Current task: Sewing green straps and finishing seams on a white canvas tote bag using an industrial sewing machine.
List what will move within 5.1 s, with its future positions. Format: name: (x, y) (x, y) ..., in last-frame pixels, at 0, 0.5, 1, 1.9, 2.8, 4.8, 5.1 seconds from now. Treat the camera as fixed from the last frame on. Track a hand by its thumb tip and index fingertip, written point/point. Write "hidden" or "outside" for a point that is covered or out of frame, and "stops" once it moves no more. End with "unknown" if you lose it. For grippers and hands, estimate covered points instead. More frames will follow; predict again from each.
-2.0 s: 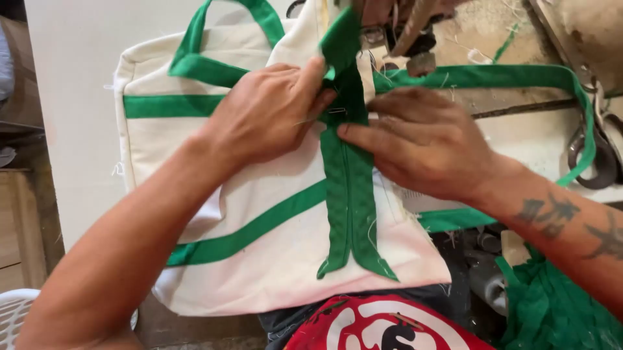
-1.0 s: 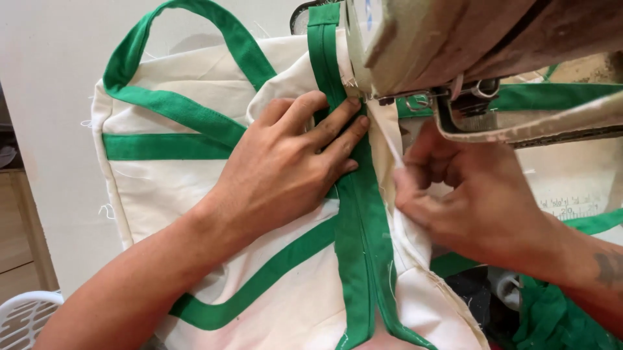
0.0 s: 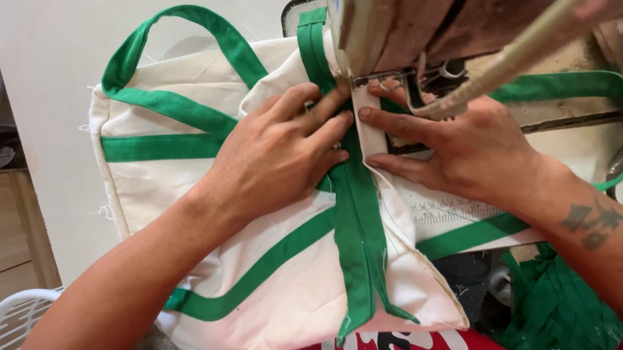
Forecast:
white canvas tote bag with green straps and zipper: (273, 194) (272, 203) (272, 203) (273, 200) (267, 203) (268, 208) (268, 208)
left hand: (347, 152)/(346, 117) (342, 151)/(340, 113) (335, 153)/(356, 122) (340, 153)/(359, 122) (344, 149)/(361, 123) stops
right hand: (374, 159)/(365, 106) (376, 159)/(362, 117) (375, 160)/(367, 104) (374, 151)/(368, 105) (404, 68)/(456, 57) unknown

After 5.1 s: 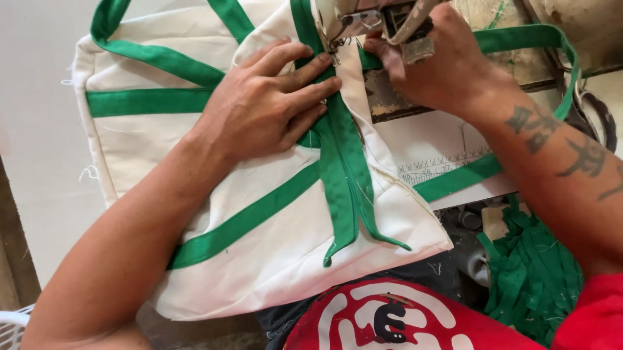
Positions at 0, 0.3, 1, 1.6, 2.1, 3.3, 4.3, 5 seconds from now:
white canvas tote bag with green straps and zipper: (253, 163) (259, 164) (279, 203) (262, 185) (257, 193) (252, 181) (238, 164) (233, 166)
left hand: (324, 104)/(340, 82) (324, 106)/(333, 79) outside (349, 215)/(326, 201) (355, 226)/(358, 203) (399, 88)/(430, 71) (356, 176)/(353, 130) (359, 174)/(342, 114)
right hand: (377, 53)/(374, 49) (394, 47)/(362, 40) (401, 219)/(405, 225) (377, 252)/(396, 241) (386, 252)/(404, 245) (384, 253)/(379, 255) (383, 258)/(380, 257) (356, 165)/(343, 101)

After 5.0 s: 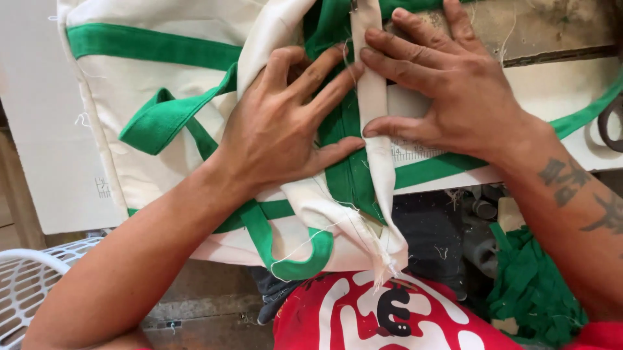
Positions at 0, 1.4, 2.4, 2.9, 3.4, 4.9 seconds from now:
white canvas tote bag with green straps and zipper: (234, 117) (253, 117) (252, 120) (249, 115) (250, 104) (248, 90)
left hand: (371, 138)/(358, 64) (374, 269)/(361, 269) (343, 185)/(367, 163) (348, 170)/(378, 135) (254, 36)/(251, 27) (328, 140)/(359, 111)
right hand: (369, 129)/(361, 52) (410, 89)/(433, 72) (382, 194)/(395, 207) (385, 170)/(391, 139) (375, 147)/(357, 86) (369, 154)/(362, 84)

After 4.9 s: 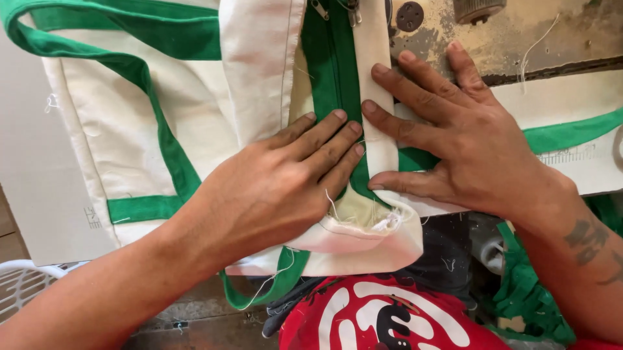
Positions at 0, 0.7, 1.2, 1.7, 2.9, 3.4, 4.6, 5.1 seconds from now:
white canvas tote bag with green straps and zipper: (238, 122) (231, 112) (212, 55) (230, 83) (230, 99) (226, 102) (221, 97) (209, 53)
left hand: (328, 173)/(362, 140) (332, 169)/(367, 137) (315, 107)/(358, 76) (372, 274)/(359, 287) (327, 161)/(364, 119) (341, 150)/(368, 119) (337, 153)/(366, 116) (332, 103)/(357, 67)
right hand: (373, 182)/(364, 108) (374, 180)/(361, 113) (384, 118)/(357, 48) (413, 102)/(427, 51) (372, 196)/(376, 184) (392, 142)/(395, 84) (369, 179)/(367, 97) (366, 141)/(361, 56)

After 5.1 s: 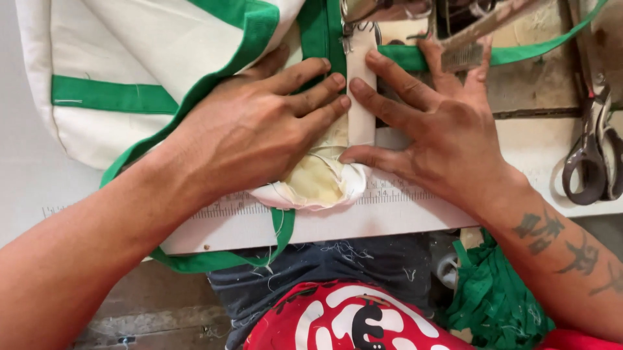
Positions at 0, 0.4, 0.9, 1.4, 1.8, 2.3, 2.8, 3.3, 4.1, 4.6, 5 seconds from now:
white canvas tote bag with green straps and zipper: (204, 63) (192, 41) (194, 115) (190, 107) (190, 111) (191, 107) (190, 106) (198, 109) (203, 77) (204, 174) (214, 156)
left hand: (320, 124)/(345, 93) (324, 125)/(337, 104) (386, 325)/(363, 323) (354, 203)/(291, 191) (347, 160)/(353, 104) (340, 168)/(358, 111) (342, 171)/(360, 112) (336, 171)/(356, 117) (315, 233)/(352, 112) (319, 327)/(328, 304) (313, 142)/(320, 129)
right hand: (347, 160)/(349, 83) (349, 128)/(354, 57) (365, 173)/(388, 133) (391, 178)/(408, 141) (367, 178)/(384, 164) (369, 182)/(375, 187) (358, 158)/(361, 105) (355, 158)/(356, 106) (390, 115)/(411, 59) (411, 230)/(411, 172) (359, 200)/(406, 174)

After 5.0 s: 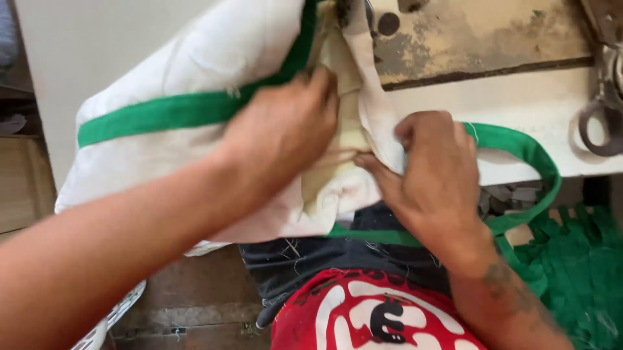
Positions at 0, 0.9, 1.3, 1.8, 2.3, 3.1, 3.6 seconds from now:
white canvas tote bag with green straps and zipper: (234, 122) (231, 116) (225, 126) (220, 124) (215, 125) (202, 89) (198, 90)
left hand: (315, 109)/(322, 99) (337, 116)/(343, 101) (324, 113)/(347, 99) (323, 126)/(336, 116) (328, 130)/(357, 88) (309, 112)/(350, 67) (246, 201)/(261, 158)
right hand: (358, 158)/(403, 134) (353, 164)/(399, 130) (382, 165)/(395, 152) (365, 183)/(373, 182) (361, 136)/(360, 81) (352, 100)/(348, 52) (432, 182)/(450, 161)

